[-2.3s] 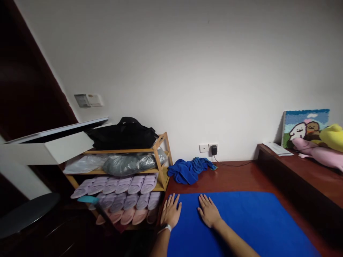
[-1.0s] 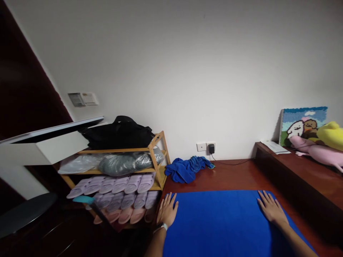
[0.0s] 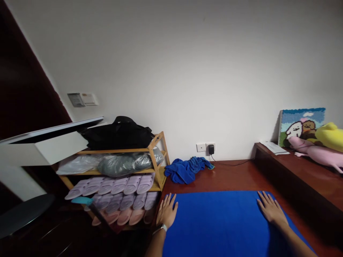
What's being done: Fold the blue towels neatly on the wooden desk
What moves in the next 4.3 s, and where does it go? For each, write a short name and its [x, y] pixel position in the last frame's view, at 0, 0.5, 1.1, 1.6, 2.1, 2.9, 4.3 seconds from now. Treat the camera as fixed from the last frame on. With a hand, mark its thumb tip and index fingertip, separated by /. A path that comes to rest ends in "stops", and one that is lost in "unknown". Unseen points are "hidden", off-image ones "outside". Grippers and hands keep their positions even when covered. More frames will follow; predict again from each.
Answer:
right hand: [259, 202]/[259, 193] [259, 202]/[258, 193] [259, 202]/[259, 193] [261, 204]/[257, 196] [204, 201]/[202, 191] [265, 202]/[265, 193] [268, 201]/[269, 194]

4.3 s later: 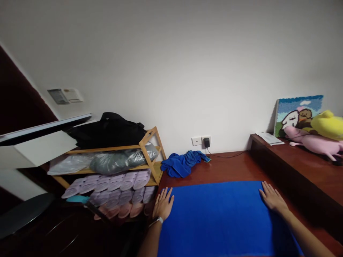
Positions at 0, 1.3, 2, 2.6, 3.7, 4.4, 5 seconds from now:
left hand: [172, 196]/[171, 188] [170, 194]/[170, 186] [172, 227]/[173, 212] [172, 227]/[173, 212] [159, 244]/[162, 226] [171, 198]/[170, 189] [171, 197]/[170, 189]
right hand: [261, 191]/[262, 183] [255, 193]/[256, 185] [201, 220]/[204, 204] [281, 220]/[280, 207] [275, 221]/[268, 211] [267, 216]/[264, 199] [216, 193]/[216, 183]

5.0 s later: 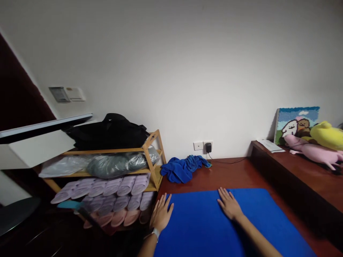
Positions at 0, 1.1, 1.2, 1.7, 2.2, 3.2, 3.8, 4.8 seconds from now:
left hand: [172, 204]/[171, 195] [171, 204]/[170, 195] [171, 204]/[170, 195] [171, 204]/[170, 194] [171, 204]/[170, 194] [170, 240]/[171, 222] [170, 239]/[170, 221] unknown
right hand: [219, 200]/[218, 190] [209, 198]/[208, 187] [200, 203]/[200, 192] [264, 201]/[260, 193] [261, 202]/[259, 194] [209, 238]/[208, 218] [268, 225]/[263, 215] unknown

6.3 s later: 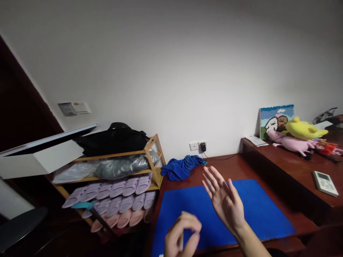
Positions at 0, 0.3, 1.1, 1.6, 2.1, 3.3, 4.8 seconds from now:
left hand: [199, 225]/[203, 230] [194, 218]/[200, 227] [171, 200]/[170, 192] stops
right hand: [229, 177]/[211, 167] [217, 186]/[210, 179] [195, 197]/[195, 188] [249, 180]/[246, 175] [189, 194]/[190, 186] [211, 190]/[209, 183] [250, 190]/[250, 183]

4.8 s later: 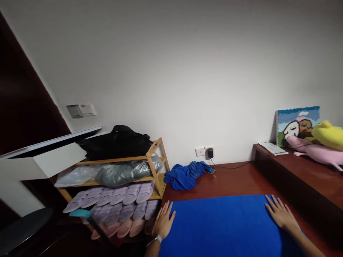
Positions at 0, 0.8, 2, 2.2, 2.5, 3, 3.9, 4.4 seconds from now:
right hand: [267, 207]/[266, 198] [267, 207]/[268, 197] [268, 206]/[268, 196] [268, 206]/[267, 197] [267, 206]/[268, 196] [267, 206]/[268, 196] [264, 204]/[265, 196] [192, 215]/[193, 203]

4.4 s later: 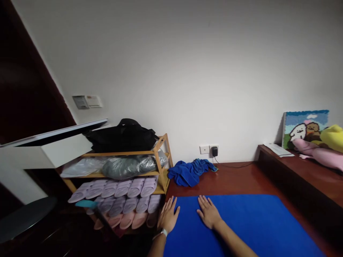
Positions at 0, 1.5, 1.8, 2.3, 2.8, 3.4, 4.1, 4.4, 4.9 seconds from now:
right hand: [196, 210]/[196, 198] [202, 212]/[202, 200] [264, 208]/[259, 200] [276, 213]/[270, 204] [208, 215]/[207, 203] [263, 217]/[260, 207] [238, 213]/[237, 202] [200, 209]/[201, 197] [269, 203]/[268, 195]

